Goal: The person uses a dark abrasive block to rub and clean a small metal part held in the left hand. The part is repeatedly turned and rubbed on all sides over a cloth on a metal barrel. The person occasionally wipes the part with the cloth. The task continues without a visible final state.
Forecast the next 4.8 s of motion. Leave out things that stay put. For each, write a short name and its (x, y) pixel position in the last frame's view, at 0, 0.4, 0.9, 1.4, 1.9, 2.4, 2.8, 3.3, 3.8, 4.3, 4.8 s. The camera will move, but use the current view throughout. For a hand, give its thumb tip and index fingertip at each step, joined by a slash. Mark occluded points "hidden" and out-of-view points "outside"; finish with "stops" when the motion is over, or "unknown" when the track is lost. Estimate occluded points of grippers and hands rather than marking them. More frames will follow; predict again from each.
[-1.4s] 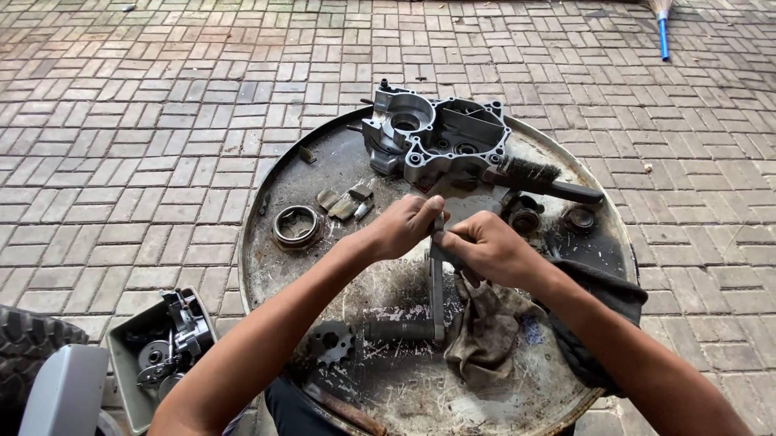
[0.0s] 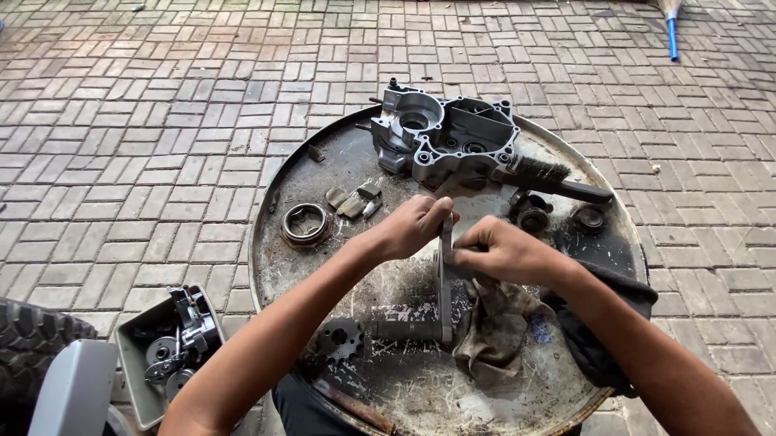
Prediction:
right hand: (451, 253)/(447, 268) (445, 242)/(463, 268) (450, 249)/(472, 276) (446, 245)/(469, 275) (448, 244)/(440, 251) (444, 252)/(453, 267) (445, 239)/(449, 254) (444, 251)/(443, 262) (441, 237)/(453, 256) (441, 256)/(446, 270) (441, 235)/(441, 249)

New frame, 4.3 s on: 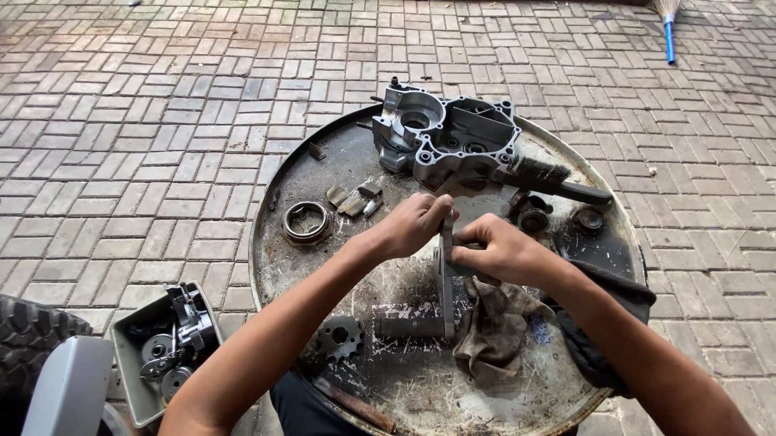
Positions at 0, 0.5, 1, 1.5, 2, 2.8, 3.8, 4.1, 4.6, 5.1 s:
dark abrasive block: (468, 260) (462, 249) (529, 197) (528, 325) (497, 293) (483, 234) (470, 260) (470, 257) (470, 259) (487, 291)
dirty beige rag: (496, 325) (496, 325) (496, 325) (491, 328) (463, 319) (454, 259) (443, 290) (439, 283) (434, 283) (432, 320)
left hand: (455, 194)/(431, 232) (461, 196)/(432, 237) (458, 205)/(431, 240) (455, 207)/(431, 241) (455, 204)/(426, 240) (456, 206)/(433, 241) (455, 206)/(426, 237) (461, 207)/(429, 239) stops
right hand: (444, 255)/(449, 268) (444, 234)/(444, 247) (532, 180)/(511, 183) (491, 352)/(489, 304) (477, 303)/(484, 299) (444, 243)/(465, 234) (436, 264)/(456, 281) (438, 272)/(458, 280) (436, 274)/(470, 284) (425, 340)/(480, 319)

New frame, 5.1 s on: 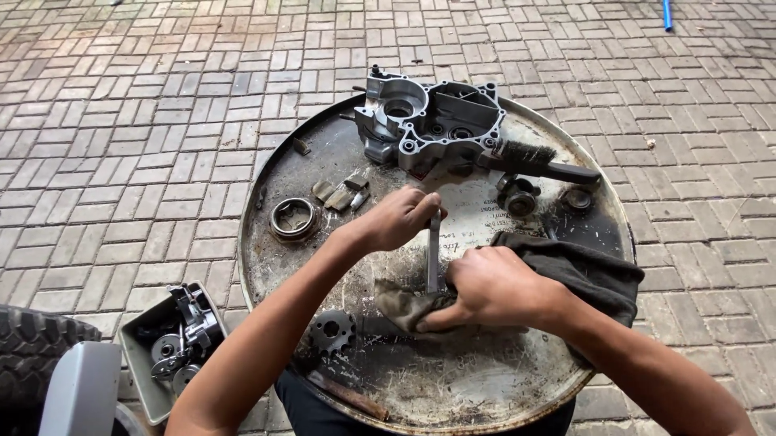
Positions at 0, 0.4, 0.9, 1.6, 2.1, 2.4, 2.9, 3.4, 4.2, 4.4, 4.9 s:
dark abrasive block: (472, 279) (487, 307) (475, 239) (461, 257) (463, 258) (459, 258) (457, 263) (450, 261) (473, 230) (465, 240) (458, 242)
dirty beige rag: (418, 310) (444, 334) stops
right hand: (412, 329)/(467, 306) (485, 371)/(477, 316) (474, 241)/(455, 246) (437, 243)/(437, 232) (439, 242)/(445, 235) (435, 243)/(447, 230) (429, 250)/(435, 226) (427, 244)/(426, 229) (459, 225)/(452, 206) (458, 248)/(445, 207) (431, 253)/(435, 236)

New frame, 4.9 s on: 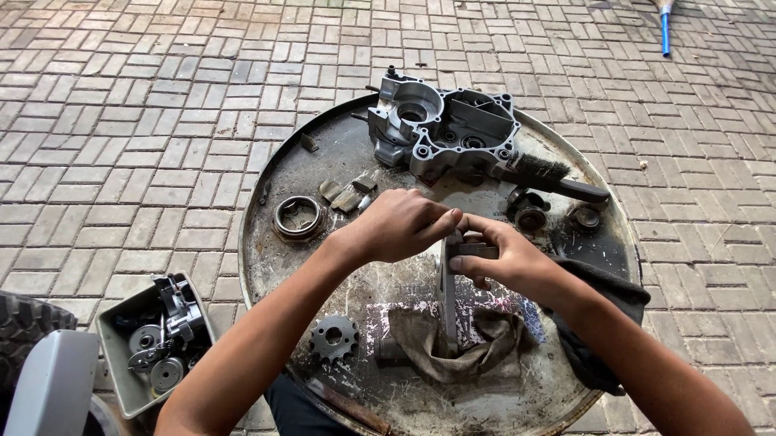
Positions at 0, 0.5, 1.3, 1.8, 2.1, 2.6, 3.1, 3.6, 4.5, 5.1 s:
dark abrasive block: (473, 254) (470, 253) (472, 255) (472, 255) (469, 254) (472, 253) (468, 255) (469, 254) (484, 252) (510, 326)
left hand: (461, 214)/(424, 239) (454, 208)/(430, 243) (455, 212)/(428, 245) (458, 213)/(435, 251) (458, 217)/(429, 252) (453, 215)/(428, 246) (457, 220)/(429, 245) (455, 216)/(426, 249) (451, 215)/(423, 245) (456, 213)/(423, 240)
right hand: (445, 265)/(449, 247) (444, 252)/(438, 209) (450, 255)/(436, 207) (449, 254)/(437, 207) (448, 254)/(437, 204) (452, 255)/(436, 206) (443, 253)/(432, 201) (442, 253)/(429, 200) (461, 256)/(444, 199) (493, 380)/(460, 334)

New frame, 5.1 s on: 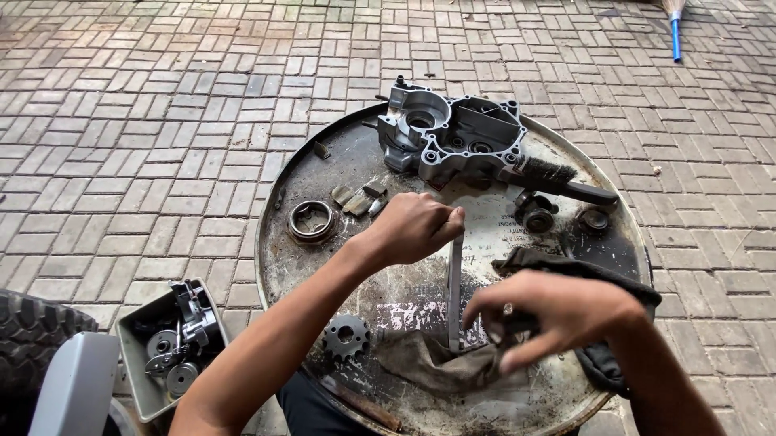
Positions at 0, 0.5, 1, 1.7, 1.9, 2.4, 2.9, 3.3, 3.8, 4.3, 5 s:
L-shaped metal lever with shaft: (455, 285) (455, 262) (449, 290) (449, 295) (451, 283) (450, 282) (451, 286) (455, 285) (449, 237) (453, 238) (448, 225)
dark abrasive block: (517, 322) (488, 283) (491, 250) (486, 254) (488, 278) (494, 336) (521, 287) (522, 295) (527, 266) (519, 223) (514, 202)
dirty beige rag: (451, 361) (448, 314) (460, 294) (456, 285) (463, 327) (457, 362) (455, 354) (470, 372) stops
left hand: (464, 214)/(432, 241) (462, 216)/(427, 239) (462, 220)/(428, 240) (462, 217)/(428, 238) (462, 217)/(428, 239) (466, 218)/(435, 240) (474, 246)/(458, 245) (475, 284)/(481, 274) (475, 240)/(468, 232) (476, 242)/(466, 234) (469, 197)/(454, 205)
right hand: (500, 374)/(468, 331) (459, 288)/(471, 286) (449, 254)/(475, 262) (448, 246)/(461, 270) (443, 315)/(477, 329) (489, 377)/(497, 345) (493, 304)/(480, 296) (487, 311)/(478, 308) (520, 280)/(494, 265) (483, 236)/(472, 179) (483, 207)/(478, 199)

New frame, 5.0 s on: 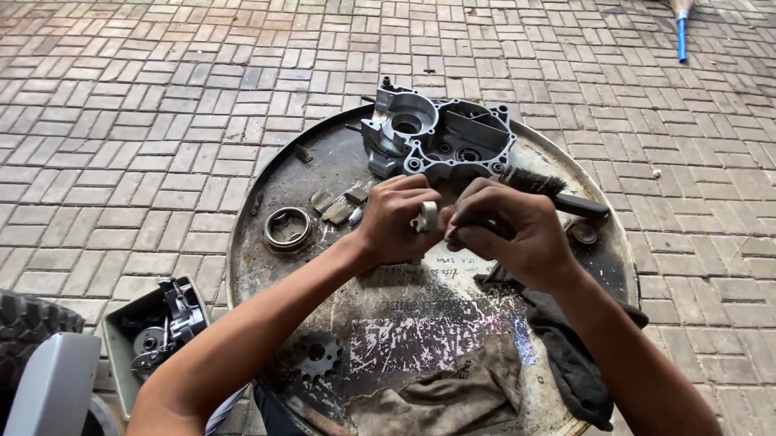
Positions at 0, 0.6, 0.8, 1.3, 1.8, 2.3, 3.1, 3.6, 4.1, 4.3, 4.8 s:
L-shaped metal lever with shaft: (424, 242) (421, 264) (423, 263) (429, 265) (426, 262) (428, 264) (428, 265) (428, 264) (427, 263) (429, 269) (430, 269)
dark abrasive block: (487, 226) (475, 233) (474, 228) (473, 232) (461, 218) (459, 218) (457, 220) (463, 218) (459, 217) (458, 217) (466, 217)
left hand: (446, 214)/(431, 221) (450, 234)/(428, 246) (453, 236)/(432, 247) (452, 244)/(440, 244) (453, 237)/(452, 227) (451, 234)/(446, 234) (453, 235)/(442, 237) (454, 234)/(441, 237) (456, 236)/(446, 236) (456, 236)/(445, 244) (457, 243)/(444, 245)
right hand: (454, 231)/(450, 222) (451, 237)/(452, 215) (451, 233)/(451, 212) (445, 234)/(445, 215) (442, 217)/(436, 185) (439, 222)/(431, 193) (436, 221)/(430, 194) (446, 221)/(429, 196) (438, 220)/(428, 196) (438, 219)/(426, 193) (438, 223)/(425, 188)

